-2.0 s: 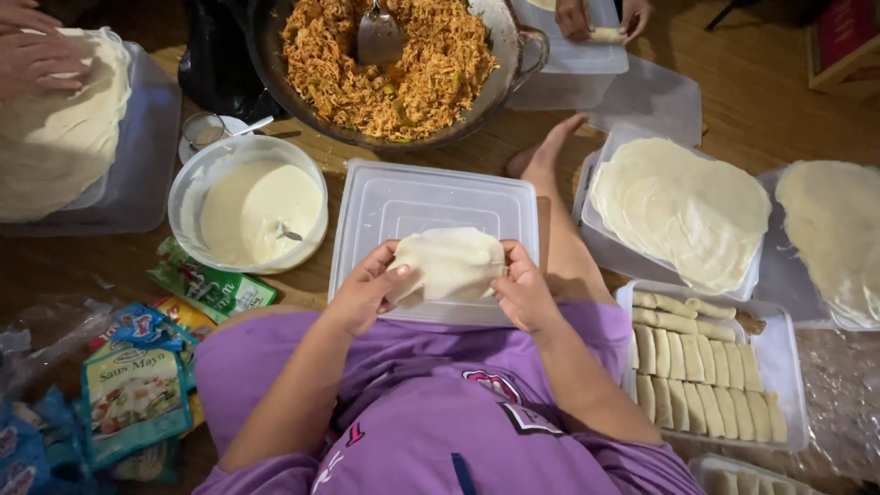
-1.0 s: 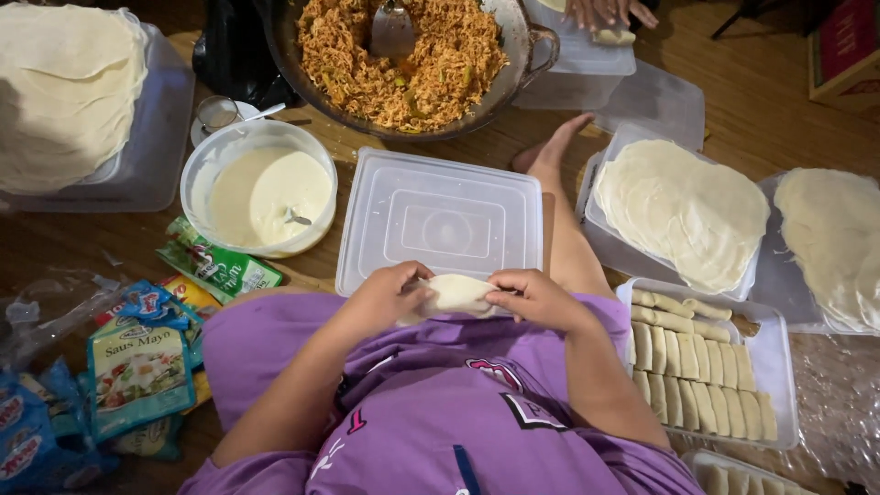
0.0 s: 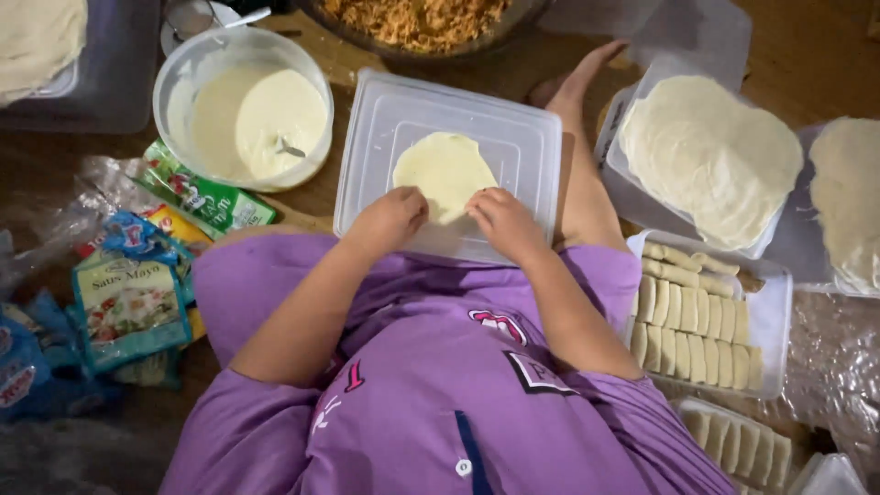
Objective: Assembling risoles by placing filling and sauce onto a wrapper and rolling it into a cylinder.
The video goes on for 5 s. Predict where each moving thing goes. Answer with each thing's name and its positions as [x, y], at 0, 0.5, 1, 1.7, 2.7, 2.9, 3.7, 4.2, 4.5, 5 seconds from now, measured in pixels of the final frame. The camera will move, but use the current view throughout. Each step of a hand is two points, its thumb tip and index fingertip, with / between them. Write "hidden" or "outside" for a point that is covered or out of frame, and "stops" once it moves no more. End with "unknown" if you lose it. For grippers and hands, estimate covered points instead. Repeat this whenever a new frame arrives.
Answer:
left hand: [420, 212]/[421, 203] [420, 242]/[418, 218] [408, 153]/[407, 137] [402, 129]/[403, 120] [402, 130]/[404, 124] [399, 127]/[402, 124] [396, 127]/[400, 123] [385, 131]/[384, 124] [382, 131]/[380, 119] [384, 138]/[382, 128]
right hand: [472, 209]/[472, 207] [472, 216]/[474, 208] [484, 77]/[483, 72] [445, 41]/[472, 39] [477, 40]/[486, 36] [481, 39]/[488, 38] [481, 39]/[480, 25] outside outside outside

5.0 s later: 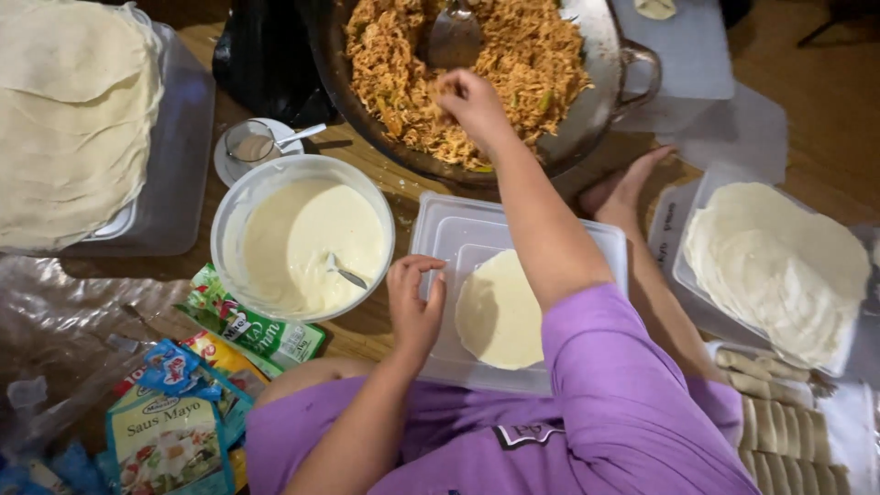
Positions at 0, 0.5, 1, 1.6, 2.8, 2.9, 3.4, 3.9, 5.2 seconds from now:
metal sauce spoon: [345, 272] [345, 272] [345, 272] [345, 272] [304, 261] [273, 264] [295, 317] [291, 306] [437, 253]
pinch of shredded orange filling: [445, 88] [513, 314] [509, 313] [509, 326] hidden hidden [498, 331] stops
left hand: [442, 279]/[441, 270] [503, 327]/[500, 310] [500, 328]/[494, 311] [500, 340]/[495, 320] [400, 349]/[391, 331] [399, 345]/[392, 329] [392, 354]/[390, 341] [395, 348]/[379, 340] [461, 341]/[454, 336]
right hand: [438, 100]/[437, 93] [519, 339]/[512, 311] [532, 331]/[534, 321] [526, 333]/[526, 326] [313, 267]/[318, 264] [289, 275]/[292, 274] [313, 324]/[312, 321] [512, 229]/[477, 213] [494, 311]/[481, 296]

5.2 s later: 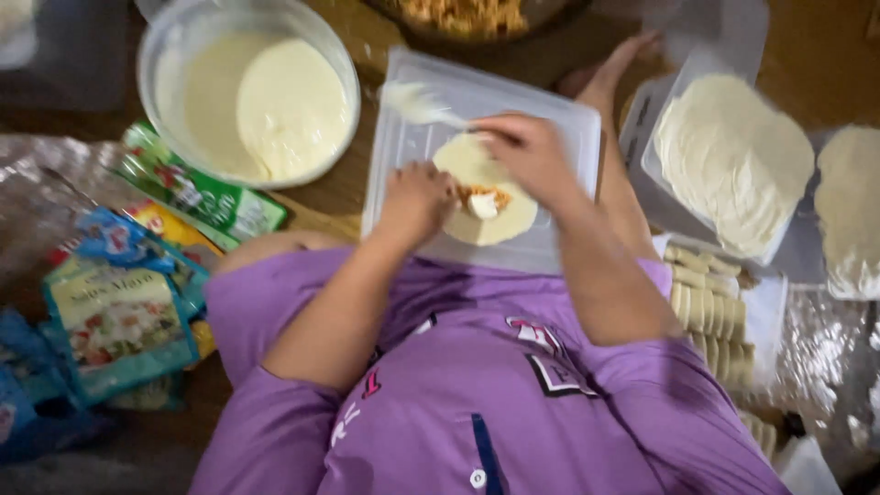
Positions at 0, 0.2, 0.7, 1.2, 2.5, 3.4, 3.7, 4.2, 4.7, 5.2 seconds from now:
metal sauce spoon: [429, 110] [311, 132] [312, 152] stops
pinch of shredded orange filling: [483, 195] [483, 195] [483, 195] [494, 208] [490, 213] hidden hidden hidden hidden hidden
left hand: [448, 190]/[441, 187] [449, 199]/[452, 182] [471, 193]/[467, 187] [492, 207]/[483, 201] [468, 267]/[467, 257] [475, 201]/[473, 195] [476, 201]/[472, 200] [475, 208]/[470, 204] [446, 215]/[442, 209] [476, 208]/[482, 200]
right hand: [485, 144]/[474, 127] [354, 140]/[344, 129] [521, 189]/[515, 182] [522, 200]/[522, 194] [505, 254]/[510, 248] [507, 209]/[507, 200] [485, 226]/[492, 200] [485, 229]/[489, 208] [477, 224]/[468, 208] [532, 227]/[534, 214]

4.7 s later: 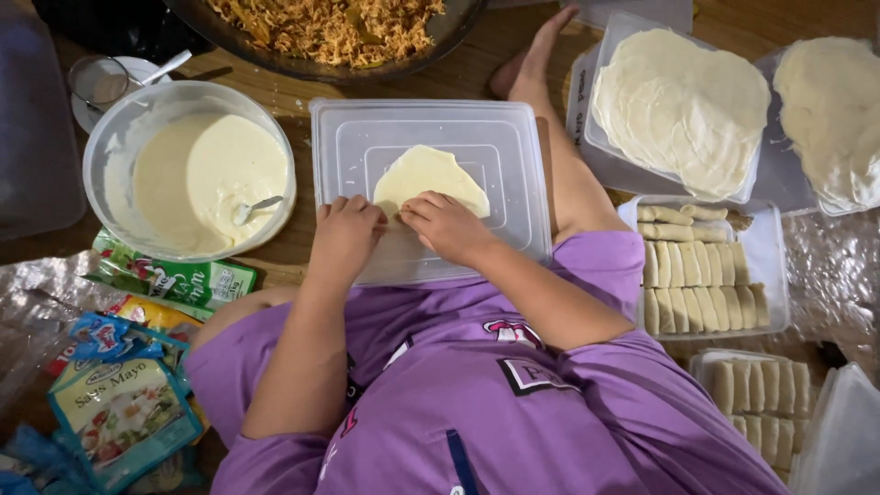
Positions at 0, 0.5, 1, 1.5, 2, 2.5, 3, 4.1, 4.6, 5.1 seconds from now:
thin round risole wrapper: [429, 186] [427, 180] [417, 177] [414, 173] [421, 182] [414, 172] [423, 170] [422, 168] [415, 200] [427, 202]
left hand: [383, 229]/[379, 224] [406, 216]/[411, 206] [404, 202]/[401, 181] [410, 226]/[407, 187] [400, 173]/[387, 176] [411, 220]/[409, 194] [416, 210]/[414, 191] [408, 188]/[406, 170] [391, 206]/[393, 194] [402, 219]/[405, 197]
right hand: [416, 230]/[402, 216] [475, 216]/[472, 203] [432, 201]/[431, 200] [420, 216]/[423, 181] [431, 176]/[432, 177] [427, 218]/[427, 193] [435, 213]/[433, 193] [440, 185]/[435, 166] [435, 205]/[429, 193] [433, 216]/[426, 196]

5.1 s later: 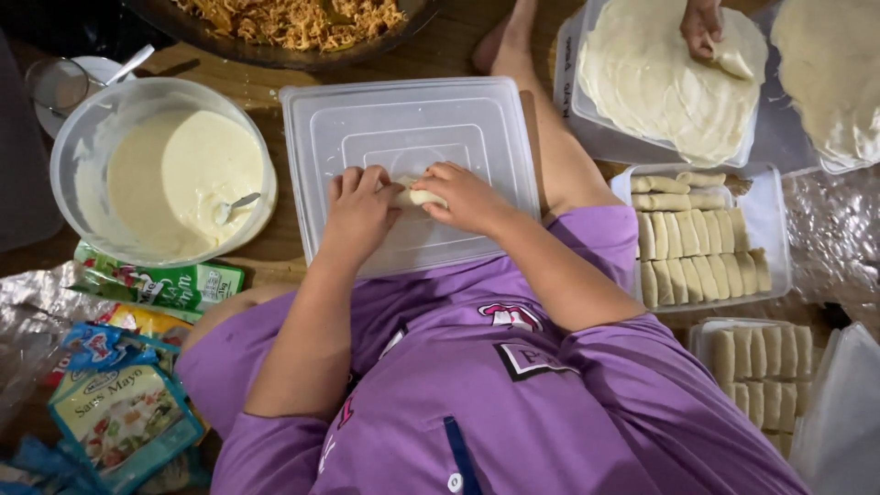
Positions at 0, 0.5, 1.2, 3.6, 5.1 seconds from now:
thin round risole wrapper: [419, 197] [420, 187] [407, 187] [777, 226] [791, 254]
left hand: [395, 216]/[396, 193] [394, 200]/[391, 186] [427, 210]/[414, 168] unknown
right hand: [427, 211]/[417, 190] [440, 194]/[430, 177] [422, 168]/[415, 149] [761, 244]/[774, 238] [703, 109]/[741, 143]

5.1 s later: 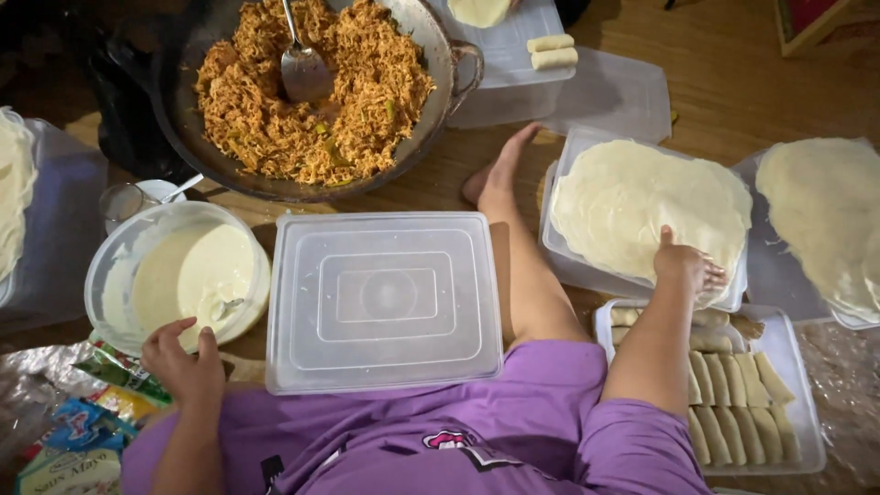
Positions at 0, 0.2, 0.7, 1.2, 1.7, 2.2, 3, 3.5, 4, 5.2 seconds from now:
thin round risole wrapper: hidden [691, 238] [700, 254] [706, 200] [502, 221] [416, 399] [404, 406] [403, 406] [402, 404] [375, 277]
left hand: [206, 336]/[196, 324] [203, 337]/[192, 324] [206, 333]/[197, 322] [205, 330]/[200, 324] [245, 328]/[236, 316] [385, 390]/[386, 393] [391, 400]/[391, 400] [394, 397]/[391, 397] [381, 398]/[387, 382] [371, 341]/[369, 320]
right hand: [669, 230]/[714, 260] [684, 247]/[704, 266] [729, 252]/[736, 247] [712, 178]/[709, 174] [537, 186]/[531, 187] [422, 390]/[425, 389] [427, 385]/[429, 387] [420, 383]/[421, 389] [425, 379]/[421, 385] [421, 316]/[423, 308]

